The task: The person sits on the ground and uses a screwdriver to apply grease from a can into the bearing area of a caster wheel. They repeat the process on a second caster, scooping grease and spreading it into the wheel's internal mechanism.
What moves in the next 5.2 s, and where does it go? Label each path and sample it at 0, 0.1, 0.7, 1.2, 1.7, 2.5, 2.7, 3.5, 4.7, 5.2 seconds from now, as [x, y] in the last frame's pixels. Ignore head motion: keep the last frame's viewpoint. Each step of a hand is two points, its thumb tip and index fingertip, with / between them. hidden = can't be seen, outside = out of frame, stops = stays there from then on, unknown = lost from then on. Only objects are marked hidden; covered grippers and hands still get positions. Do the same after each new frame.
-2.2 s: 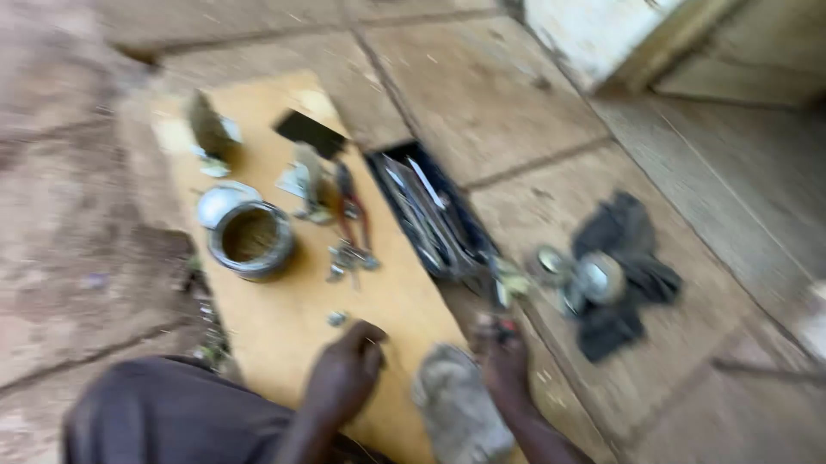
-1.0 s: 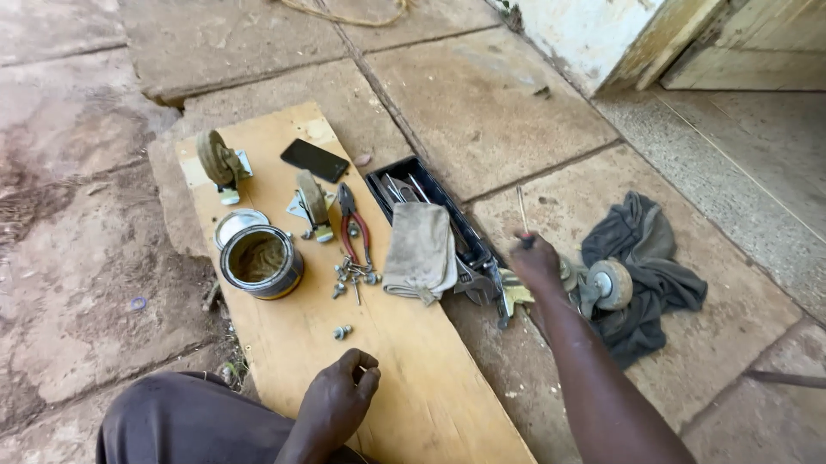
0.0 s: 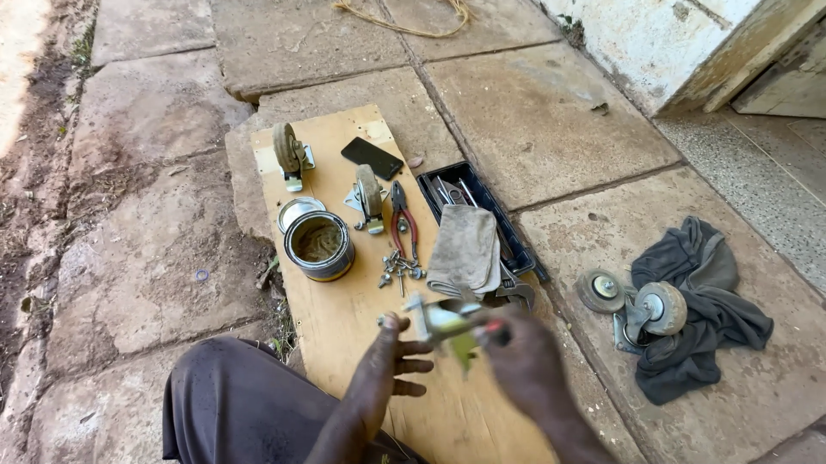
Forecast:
black, yellow and red screwdriver: [475, 331] [430, 351] [481, 366] [470, 370] [480, 333] [473, 333] [473, 338] [460, 320] [351, 257] [341, 242]
metal caster bracket without wheel: [445, 322] [404, 345] [374, 350] [371, 355] [379, 365] [387, 374] [385, 375] [383, 376] [294, 342] [301, 338]
left hand: [384, 320]/[411, 321] [362, 313]/[407, 322] [325, 316]/[379, 288] [332, 313]/[385, 285] [350, 315]/[399, 316] [365, 318]/[402, 312] [361, 320]/[404, 312] [344, 314]/[372, 336] [276, 330]/[283, 308] [279, 323]/[291, 305]
right hand: [482, 334]/[472, 322] [431, 361]/[425, 342] [432, 387]/[423, 367] [417, 396]/[416, 370] [437, 344]/[437, 333] [425, 366]/[432, 329] [422, 370]/[433, 328] [426, 334]/[432, 330] [359, 277]/[360, 249] [351, 256]/[351, 238]

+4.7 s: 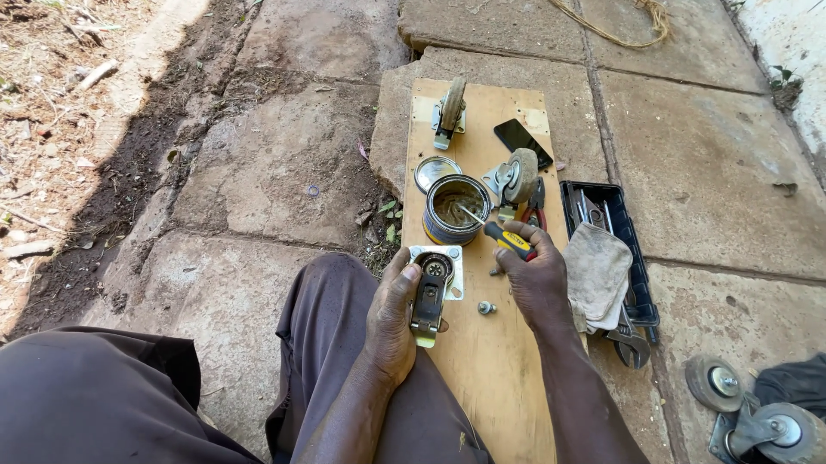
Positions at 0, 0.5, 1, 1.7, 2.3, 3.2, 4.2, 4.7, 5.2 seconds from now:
black, yellow and red screwdriver: [494, 231] [487, 212] [486, 202] [495, 205] [494, 201] [531, 248] [550, 264] [560, 255] [572, 248]
metal caster bracket without wheel: [432, 289] [437, 289] [437, 290] [437, 289] [437, 290] [442, 288] [457, 299] stops
left hand: [415, 270]/[408, 251] [416, 264]/[414, 251] [418, 264]/[415, 252] [417, 263]/[415, 251] [418, 264]/[415, 251] [435, 271]/[422, 250] [461, 291]/[444, 260] [470, 295]/[449, 260] [463, 298]/[453, 256]
right hand: [496, 253]/[504, 226] [491, 229]/[500, 211] [492, 219]/[502, 201] [505, 215]/[517, 200] [501, 210]/[516, 198] [572, 239]/[574, 240] [583, 244]/[592, 236] [585, 234]/[605, 212] [604, 232]/[628, 206]

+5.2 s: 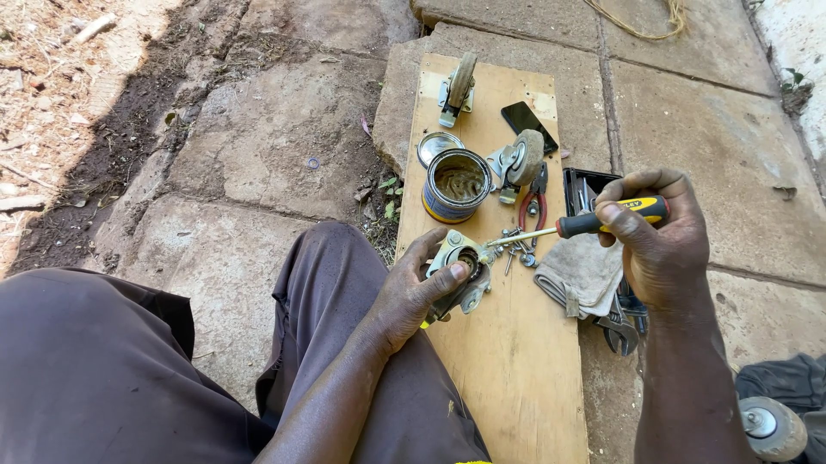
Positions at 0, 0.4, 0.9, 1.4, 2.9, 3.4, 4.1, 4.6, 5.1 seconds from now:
black, yellow and red screwdriver: [573, 226] [578, 222] [588, 241] [562, 244] [524, 221] [530, 229] [523, 217] [516, 224] [526, 207]
left hand: [461, 267]/[453, 228] [459, 269]/[451, 227] [471, 283]/[453, 234] stops
right hand: [606, 211]/[633, 186] [614, 240]/[619, 217] [637, 207]/[632, 212] [591, 216]/[605, 209] [508, 177]/[532, 177] [529, 180]/[544, 177] [520, 168]/[531, 165] [509, 183]/[518, 177] [526, 158]/[532, 151]

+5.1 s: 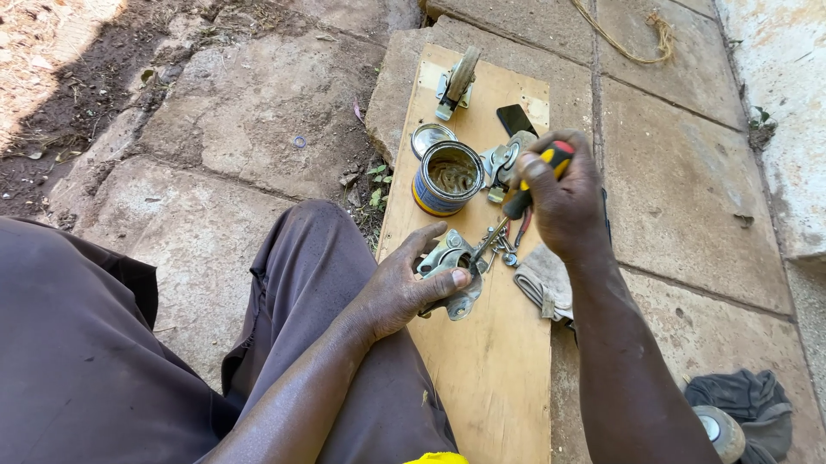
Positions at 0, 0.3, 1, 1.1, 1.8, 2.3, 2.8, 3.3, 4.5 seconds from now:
black, yellow and red screwdriver: [520, 202] [517, 222] [528, 245] [524, 249] [533, 243] [523, 237] [548, 188] [482, 171] [524, 193]
left hand: [463, 276]/[441, 222] [463, 272]/[441, 221] [458, 264]/[437, 222] [459, 265]/[437, 222] [454, 254]/[433, 219] [450, 254]/[432, 222] [449, 252]/[429, 222] [448, 252]/[429, 222] [444, 245]/[426, 219]
right hand: [526, 154]/[531, 147] [521, 176]/[527, 169] [540, 217]/[557, 208] [536, 225]/[555, 214] [583, 227]/[591, 216] [570, 209]/[566, 214] [588, 178]/[600, 180] [480, 179]/[491, 158] [571, 195]/[564, 199]

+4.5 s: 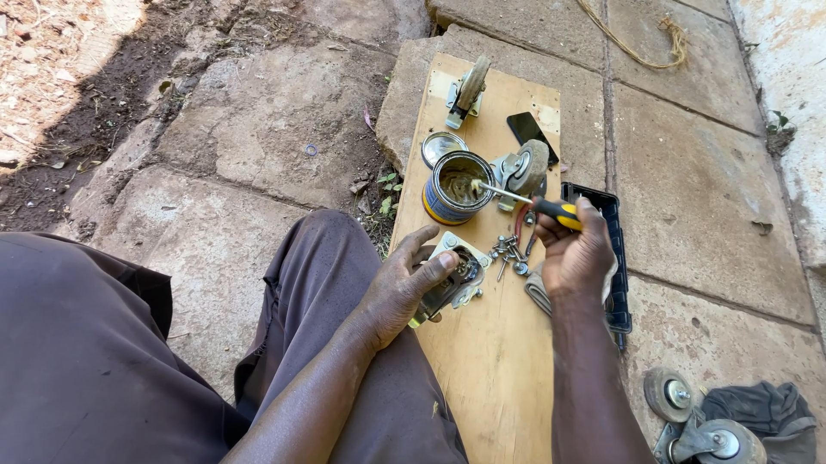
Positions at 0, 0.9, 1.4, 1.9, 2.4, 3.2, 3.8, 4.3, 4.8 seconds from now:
black, yellow and red screwdriver: [536, 204] [535, 272] [541, 274] [541, 285] [550, 277] [556, 275] [540, 276] [537, 270] [532, 276]
right hand: [584, 206]/[576, 209] [565, 289]/[587, 260] [566, 298]/[594, 270] [577, 309]/[593, 284] [589, 303]/[606, 275] [593, 303]/[614, 276] [571, 302]/[589, 275] [569, 292]/[588, 267] [561, 299]/[578, 276]

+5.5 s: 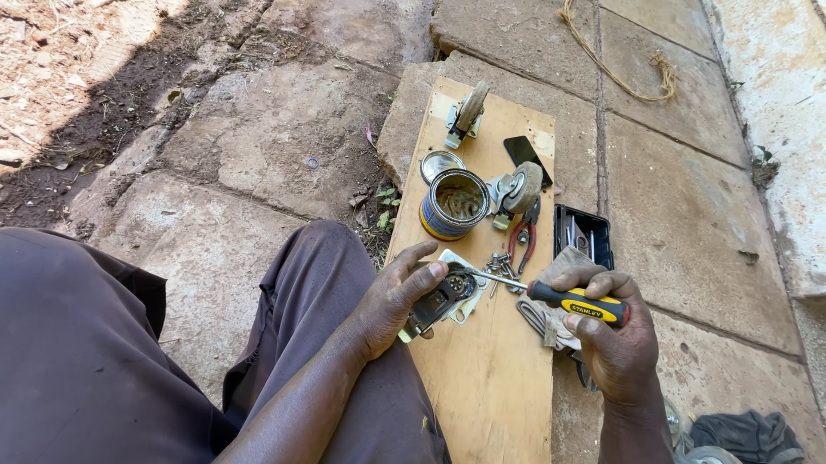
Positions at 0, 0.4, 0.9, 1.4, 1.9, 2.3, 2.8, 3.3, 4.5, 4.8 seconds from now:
black, yellow and red screwdriver: [542, 293] [533, 294] [524, 292] [538, 294] [562, 287] [569, 289] [579, 254] [502, 190] [500, 190] [562, 236]
metal caster bracket without wheel: [445, 293] [446, 292] [443, 294] [445, 294] [448, 291] [458, 301] [460, 301] [457, 297] stops
left hand: [440, 267]/[440, 244] [441, 266]/[440, 244] [447, 270]/[441, 247] [446, 270]/[443, 247] [450, 277]/[446, 246] [468, 315]/[456, 251] [466, 308]/[452, 248] [465, 302]/[449, 248] [463, 296]/[447, 247] [460, 296]/[447, 245]
right hand: [572, 319]/[591, 294] [558, 321]/[578, 301] [545, 317]/[561, 296] [563, 318]/[584, 299] [599, 310]/[619, 283] [603, 280]/[624, 252] [622, 235]/[643, 232] [496, 187]/[516, 184] [514, 179]/[525, 181] [608, 225]/[606, 230]

